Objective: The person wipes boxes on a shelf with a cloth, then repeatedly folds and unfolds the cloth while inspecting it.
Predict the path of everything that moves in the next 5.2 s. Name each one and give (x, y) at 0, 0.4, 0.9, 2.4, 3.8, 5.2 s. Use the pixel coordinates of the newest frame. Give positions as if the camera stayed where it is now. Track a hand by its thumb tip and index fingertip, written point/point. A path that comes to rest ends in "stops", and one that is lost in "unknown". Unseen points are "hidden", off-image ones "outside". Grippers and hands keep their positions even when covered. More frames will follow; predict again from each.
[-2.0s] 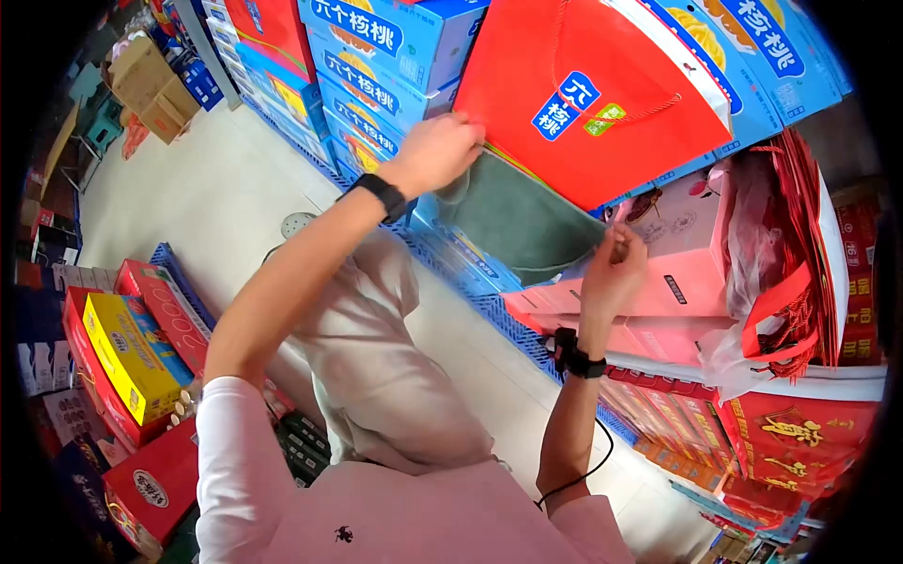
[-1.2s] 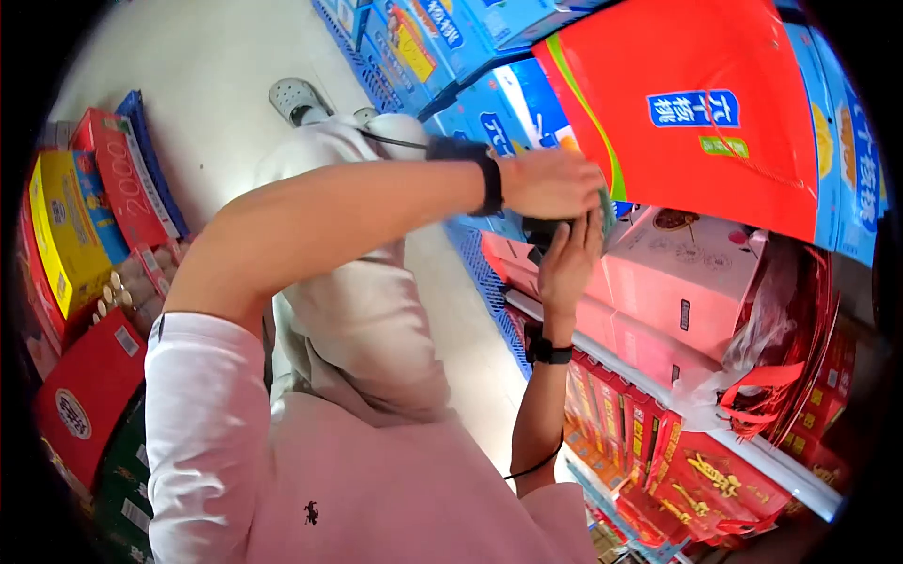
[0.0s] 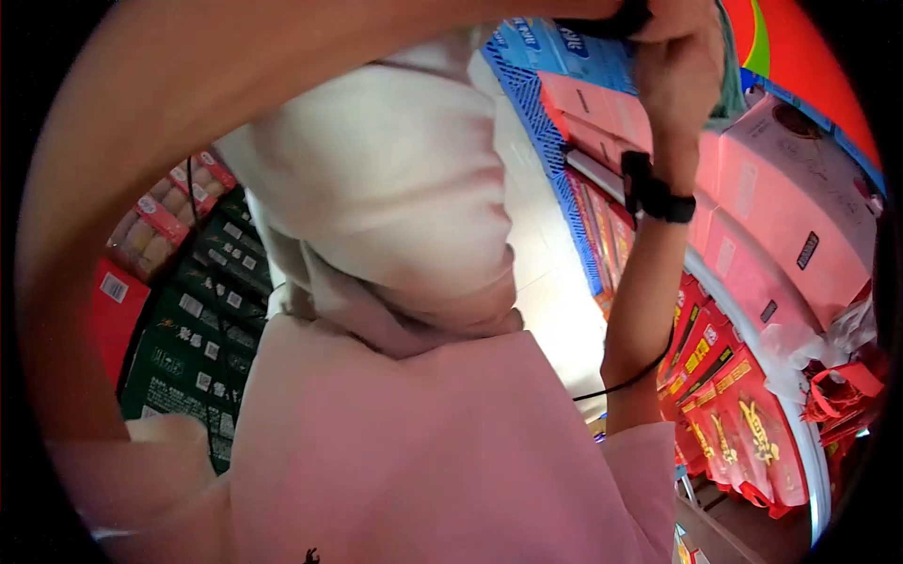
dark green cleaning cloth: (731, 78) (701, 7) (690, 53) (692, 55) (675, 7) (693, 4)
left hand: outside (668, 7)/outside (669, 24)/(714, 24) (658, 39)/(703, 37) outside unknown
right hand: (644, 12)/outside (663, 73)/(694, 31) (667, 28)/(706, 23) (672, 32)/(711, 35) (678, 36)/(715, 33) (743, 171)/(752, 150)

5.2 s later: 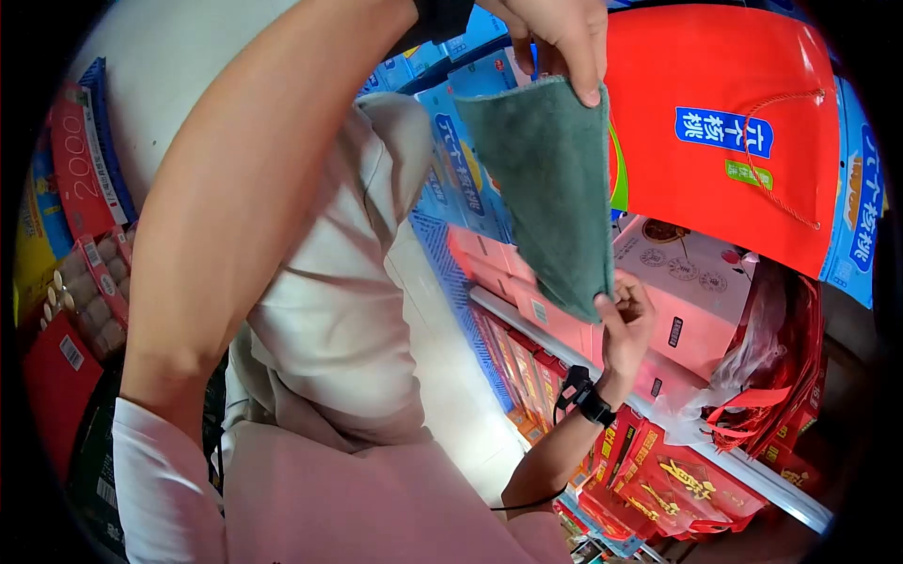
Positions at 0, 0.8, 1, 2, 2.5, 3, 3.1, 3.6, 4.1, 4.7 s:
dark green cleaning cloth: (553, 190) (547, 177) (546, 177) (527, 125) (544, 169) (552, 153) (555, 155) (568, 148) (571, 173) (552, 198)
left hand: (587, 108)/(572, 111) (563, 58)/(557, 50) (556, 63)/(561, 53) (575, 174)/(577, 145) (556, 145)/(566, 95) (555, 128)/(565, 79) (554, 128)/(565, 78) (560, 134)/(572, 84) (565, 168)/(580, 118) (561, 187)/(571, 134)
right hand: (597, 297)/(604, 278) (604, 220)/(617, 219) (604, 215)/(613, 216) (573, 217)/(584, 188) (564, 205)/(581, 178) (559, 189)/(578, 162) (557, 188)/(579, 161) (552, 196)/(587, 171) (554, 224)/(592, 200) (543, 228)/(584, 210)

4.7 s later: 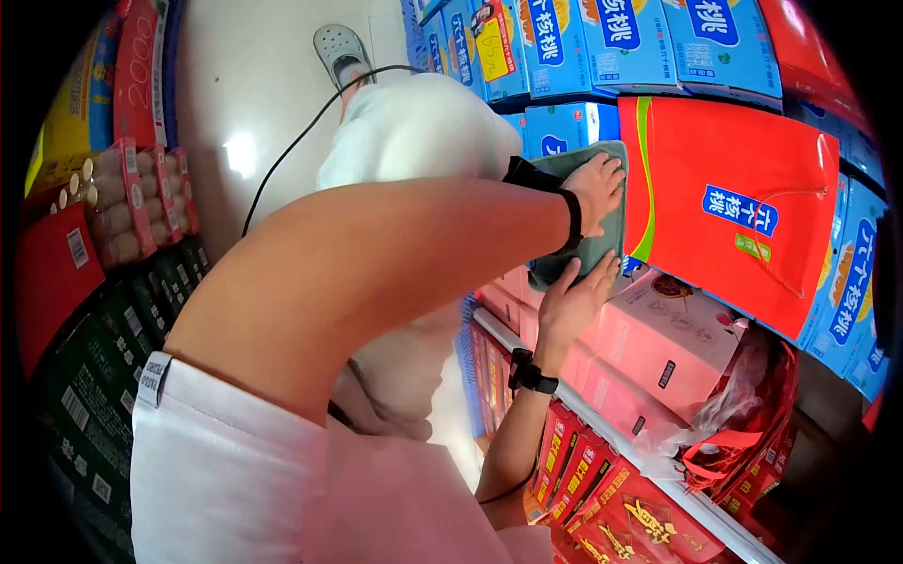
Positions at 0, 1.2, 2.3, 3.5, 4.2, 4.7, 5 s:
dark green cleaning cloth: (590, 237) (602, 190) (616, 202) (613, 255) (614, 256) (604, 240) (608, 237)
left hand: (599, 230)/(616, 188) (603, 161)/(623, 127) (620, 167)/(638, 133) (599, 267)/(631, 232) (610, 272)/(617, 237) (612, 217)/(621, 180) (615, 201)/(619, 167)
right hand: (579, 260)/(614, 253) (578, 211)/(625, 205) (596, 229)/(630, 220) (626, 267)/(643, 254) (627, 262)/(645, 246) (608, 278)/(627, 267) (619, 285)/(634, 266)

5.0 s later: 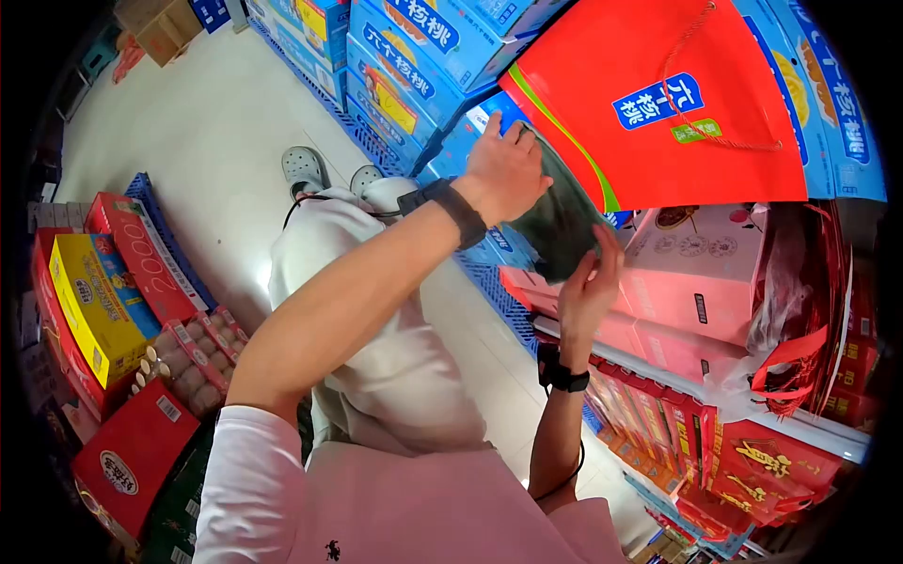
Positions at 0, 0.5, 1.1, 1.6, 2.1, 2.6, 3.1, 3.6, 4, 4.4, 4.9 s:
dark green cleaning cloth: (556, 214) (541, 202) (546, 204) (531, 178) (542, 197) (546, 199) (542, 193) (531, 204) (523, 188) (520, 182) (504, 171)
left hand: (543, 179)/(531, 145) (525, 153)/(528, 132) (506, 127)/(507, 112) (564, 194)/(555, 156) (542, 156)/(523, 115) (531, 133)/(523, 109) (525, 146)/(508, 100) (540, 172)/(527, 133) (534, 154)/(526, 126) (516, 124)/(510, 119) (466, 112)/(474, 107)
right hand: (592, 252)/(598, 226) (571, 235)/(574, 209) (614, 273)/(613, 243) (590, 246)/(586, 222) (584, 237)/(583, 215) (612, 257)/(618, 230) (584, 235)/(608, 225) (566, 229)/(572, 206) (546, 228)/(559, 197) stops

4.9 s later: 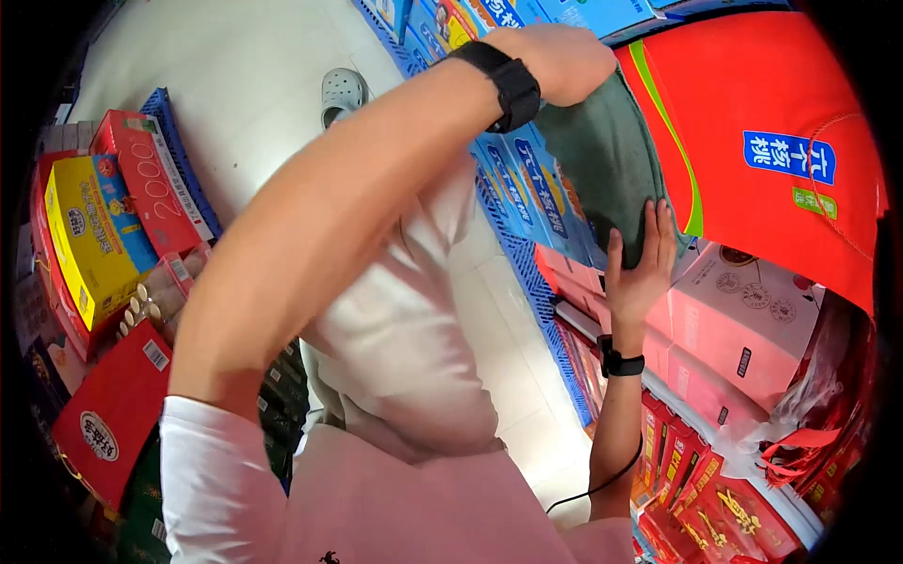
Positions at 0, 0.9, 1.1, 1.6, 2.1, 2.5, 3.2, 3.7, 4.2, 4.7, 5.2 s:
dark green cleaning cloth: (600, 158) (621, 163) (622, 159) (632, 166) (636, 167) (643, 172) (632, 173) (638, 199) (628, 201) (626, 194) (638, 221)
left hand: (574, 76)/(583, 72) (601, 86)/(593, 91) (597, 76)/(597, 80) (623, 104)/(617, 78) (619, 103)/(622, 72) (635, 117)/(637, 70) (626, 95)/(620, 73) (623, 107)/(622, 78) (624, 101)/(618, 75) (618, 90)/(617, 76) (618, 92)/(619, 86)
right hand: (621, 232)/(652, 203) (626, 237)/(661, 205) (627, 237)/(662, 207) (628, 236)/(663, 208) (628, 238)/(662, 209) (627, 236)/(662, 209) (627, 235)/(660, 208) (688, 262)/(699, 248) (693, 241)/(697, 240) (688, 243)/(693, 244) (709, 325)/(712, 315)

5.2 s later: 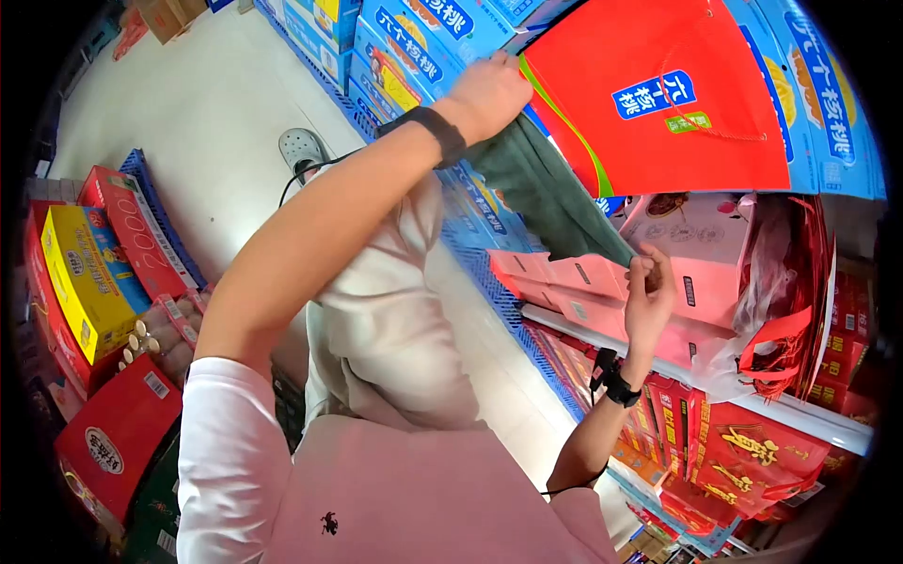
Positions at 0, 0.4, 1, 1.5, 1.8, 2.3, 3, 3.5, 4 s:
dark green cleaning cloth: (543, 190) (520, 233) (557, 194) (609, 182) (544, 186) (596, 196) (625, 246) (606, 256) (605, 246)
left hand: (505, 98)/(506, 93) (466, 150)/(470, 146) (513, 87)/(510, 77) (532, 77)/(536, 71) (450, 159)/(446, 159) (523, 112)/(529, 110) (589, 101)/(596, 83) (575, 114)/(581, 98) (582, 132)/(589, 122)
right hand: (636, 261)/(637, 253) (608, 315)/(608, 306) (658, 277)/(658, 267) (676, 283)/(676, 274) (597, 305)/(599, 298) (651, 310)/(652, 305) (730, 360)/(735, 351) (736, 353)/(739, 345) (735, 346)/(736, 335)

